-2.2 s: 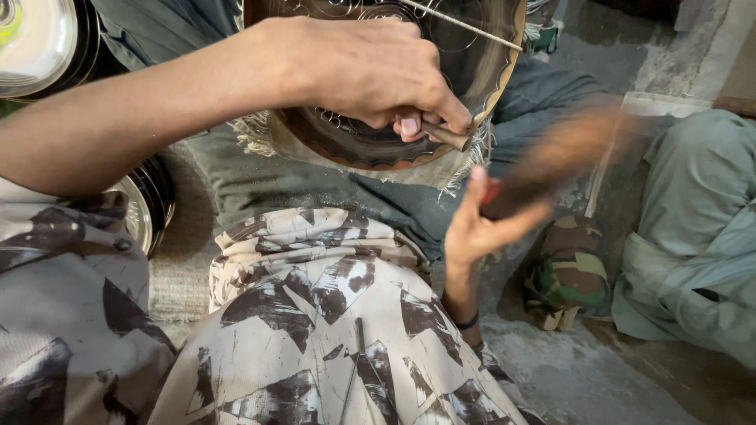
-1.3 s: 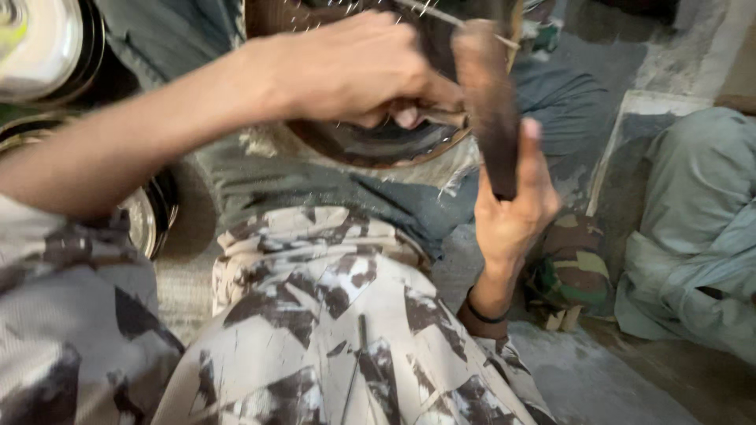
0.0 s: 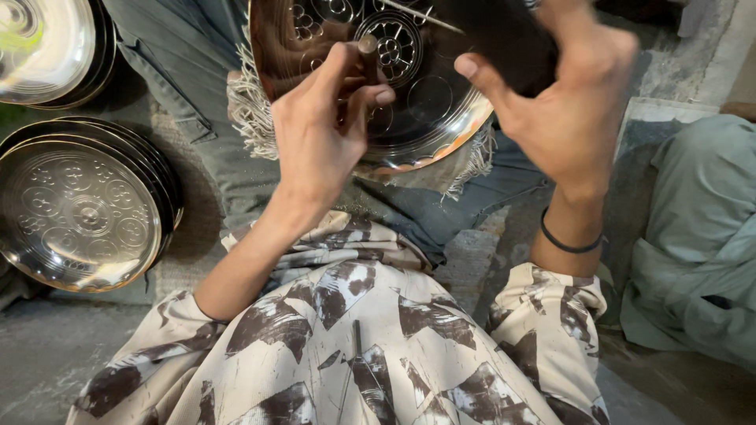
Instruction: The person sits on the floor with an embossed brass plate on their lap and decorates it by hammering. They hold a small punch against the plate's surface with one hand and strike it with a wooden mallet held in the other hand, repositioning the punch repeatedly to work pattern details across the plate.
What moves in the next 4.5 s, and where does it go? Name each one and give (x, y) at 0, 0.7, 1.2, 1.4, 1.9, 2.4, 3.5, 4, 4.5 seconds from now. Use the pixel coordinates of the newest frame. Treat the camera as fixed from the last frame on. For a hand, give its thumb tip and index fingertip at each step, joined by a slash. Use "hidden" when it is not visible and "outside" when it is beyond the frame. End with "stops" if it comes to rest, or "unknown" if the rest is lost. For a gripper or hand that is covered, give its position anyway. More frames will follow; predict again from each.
wooden mallet: (502, 35) (465, 25) (393, 32) (431, 44) (547, 71) (465, 104) (589, 87) (529, 37) (507, 33)
small metal punch: (370, 61) (368, 57) (379, 72) (390, 77) (427, 82) (429, 121) (367, 68) (358, 70) (362, 75)
left hand: (369, 82)/(363, 48) (370, 85)/(364, 55) (367, 89)/(380, 64) (367, 93)/(390, 63) (371, 114)/(415, 80) (406, 124)/(431, 110) (364, 93)/(363, 58) (366, 94)/(350, 76) (359, 100)/(359, 78)
right hand: (466, 67)/(505, 4) (521, 51)/(532, 6) (512, 54)/outside (514, 81)/(482, 4) (515, 124)/(530, 58) (495, 150)/(555, 123) (505, 125)/(566, 107) (520, 44)/(557, 7) (542, 63)/(550, 7)

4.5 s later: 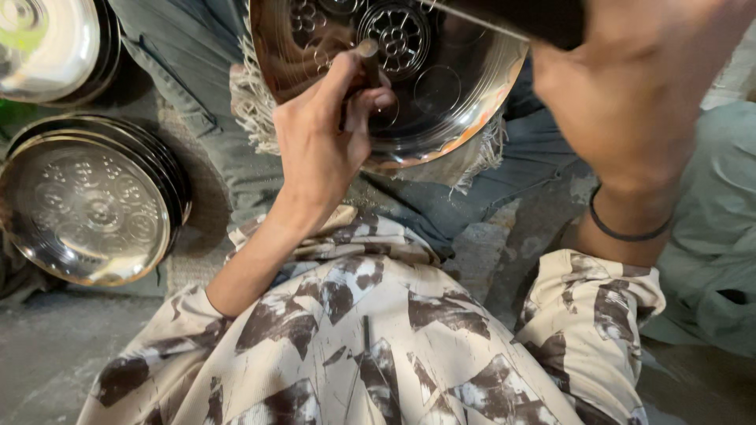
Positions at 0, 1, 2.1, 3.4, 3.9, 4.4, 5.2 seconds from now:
wooden mallet: (520, 17) (461, 64) (472, 140) (467, 53) (431, 53) (590, 96) (563, 158)
small metal punch: (370, 64) (405, 82) (432, 150) (390, 71) (378, 79) (454, 70) (454, 128)
left hand: (367, 90)/(366, 67) (391, 100)/(407, 77) (402, 144)/(457, 146) (370, 95)/(384, 65) (383, 86)/(373, 62) (415, 88)/(451, 69) (429, 128)/(460, 127)
right hand: (556, 48)/outside (525, 116)/(528, 57) (474, 173)/(507, 150) (532, 94)/(591, 27) (504, 113)/(504, 37) (483, 174)/(574, 140) (485, 176)/(556, 179)

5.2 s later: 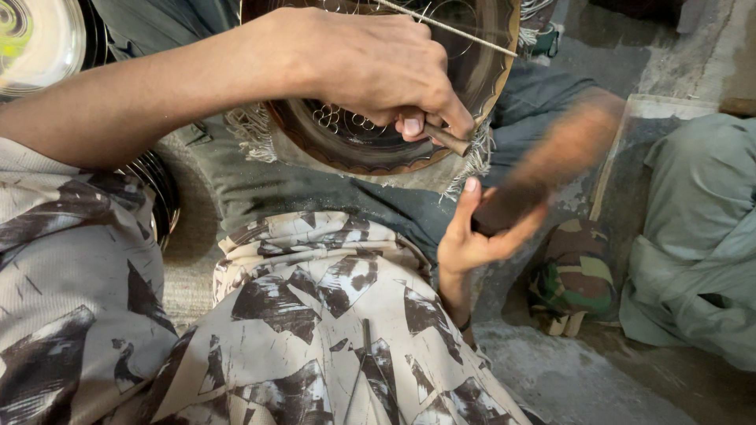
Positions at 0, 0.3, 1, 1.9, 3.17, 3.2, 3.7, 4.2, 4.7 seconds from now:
wooden mallet: (549, 165) (531, 145) (467, 88) (476, 30) (517, 18) (491, 20) (371, 29) (538, 22) (530, 47)
small metal punch: (443, 136) (436, 134) (427, 107) (408, 57) (388, 55) (387, 54) (371, 76) (346, 79) (331, 10)
left hand: (418, 136)/(449, 135) (412, 131)/(443, 125) (387, 104)/(445, 92) (367, 94)/(392, 57) (360, 93)/(384, 45) (361, 93)/(382, 45) (361, 87)/(366, 56) (359, 80)/(356, 59) (355, 29)/(342, 14)
right hand: (474, 183)/(543, 186) (465, 180)/(534, 176) (475, 149)/(523, 107) (500, 88)/(488, 23) (480, 55)/outside (483, 68)/outside (482, 71)/outside (503, 69)/(560, 8) (480, 108)/(529, 94)

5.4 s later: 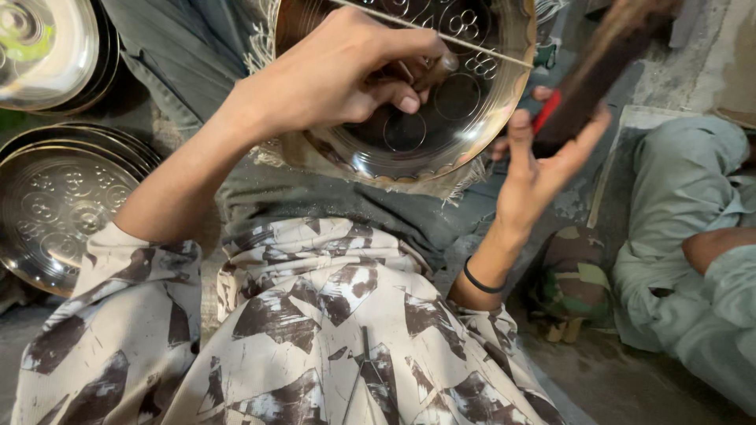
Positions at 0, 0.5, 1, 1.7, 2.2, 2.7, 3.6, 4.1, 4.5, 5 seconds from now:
wooden mallet: (602, 68) (556, 93) (511, 88) (511, 57) (527, 42) (473, 41) (518, 53) (494, 44) (474, 36) (530, 71)
small metal punch: (435, 73) (452, 103) (450, 106) (414, 53) (386, 43) (374, 53) (362, 43) (367, 38) (378, 45) (413, 55)
left hand: (416, 102)/(439, 60) (408, 102)/(457, 91) (390, 102)/(453, 92) (377, 87)/(403, 50) (362, 83)/(376, 33) (361, 86)/(367, 48) (365, 73)/(355, 40) (358, 69)/(357, 45) (358, 69)/(366, 50) (363, 88)/(392, 63)
right hand: (520, 115)/(579, 94) (499, 136)/(563, 121) (505, 139)/(574, 105) (514, 97)/(543, 30) (491, 67)/(500, 20) (488, 70)/(479, 15) (493, 89)/(532, 38) unknown

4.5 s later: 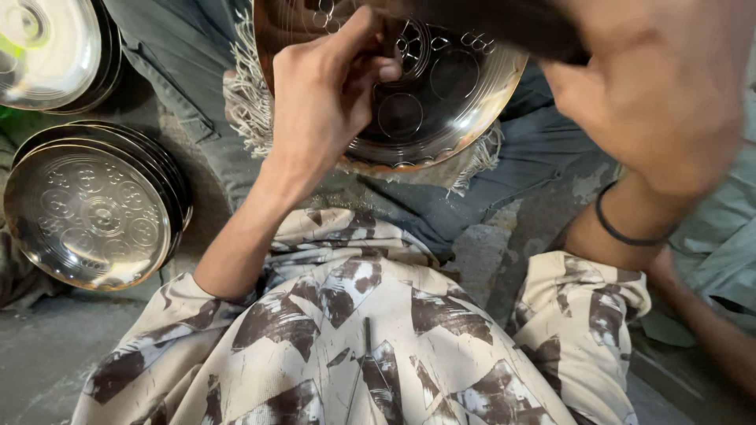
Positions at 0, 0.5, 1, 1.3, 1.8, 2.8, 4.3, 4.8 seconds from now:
wooden mallet: (490, 21) (550, 56) (573, 66) (653, 67) (540, 82) (488, 73) (390, 49) (365, 43)
small metal punch: (390, 35) (425, 44) (436, 65) (434, 71) (419, 88) (420, 104) (356, 91) (336, 89)
left hand: (370, 62)/(377, 41) (375, 81)/(404, 53) (393, 94)/(417, 66) (391, 94)/(416, 68) (380, 116)/(400, 89) (367, 129)/(405, 101) (360, 111)/(349, 88) (347, 108)/(342, 88)
right hand: (542, 42)/outside (528, 81)/outside (523, 96)/(586, 7) (526, 100)/(555, 31) (506, 133)/(577, 78) (504, 138)/(540, 87) (502, 101)/(439, 23) (497, 94)/(433, 23)

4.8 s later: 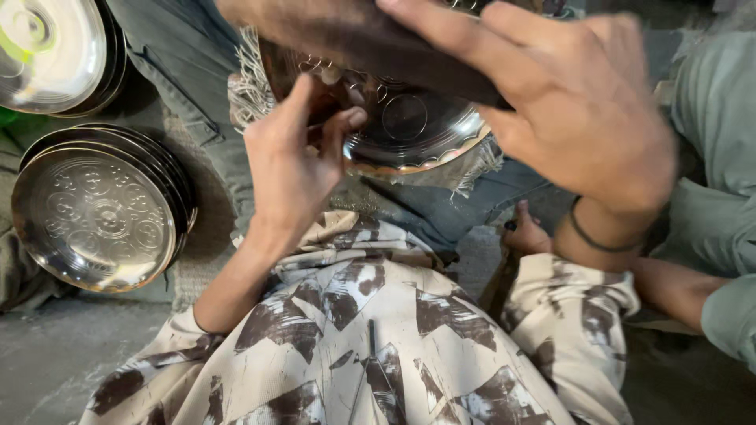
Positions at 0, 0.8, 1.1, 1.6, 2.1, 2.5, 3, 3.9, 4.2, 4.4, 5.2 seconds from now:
wooden mallet: (366, 41) (521, 34) (410, 42) (385, 44) (437, 62) (467, 108) (568, 134) (546, 50) (515, 23) (337, 56) (477, 76)
small metal punch: (337, 87) (377, 70) (377, 79) (373, 85) (391, 93) (413, 101) (431, 138) (364, 85) (356, 89) (361, 103) (428, 108)
left hand: (348, 106)/(343, 86) (351, 105)/(371, 71) (360, 102)/(367, 72) (367, 102)/(365, 83) (372, 111)/(390, 88) (378, 124)/(408, 97) (382, 143)/(413, 130) (374, 111)/(364, 76) (381, 106)/(356, 83) (375, 109)/(360, 98) (407, 123)/(437, 93)
right hand: (498, 92)/(434, 20) (471, 58)/(484, 3) (498, 71)/(473, 13) (479, 81)/(456, 25) (499, 122)/(507, 53) (486, 171)/(532, 107) (482, 192)/(537, 162) (496, 86)/(567, 11) (472, 59)/(459, 0) (473, 80)/(424, 29) (512, 131)/(545, 63)

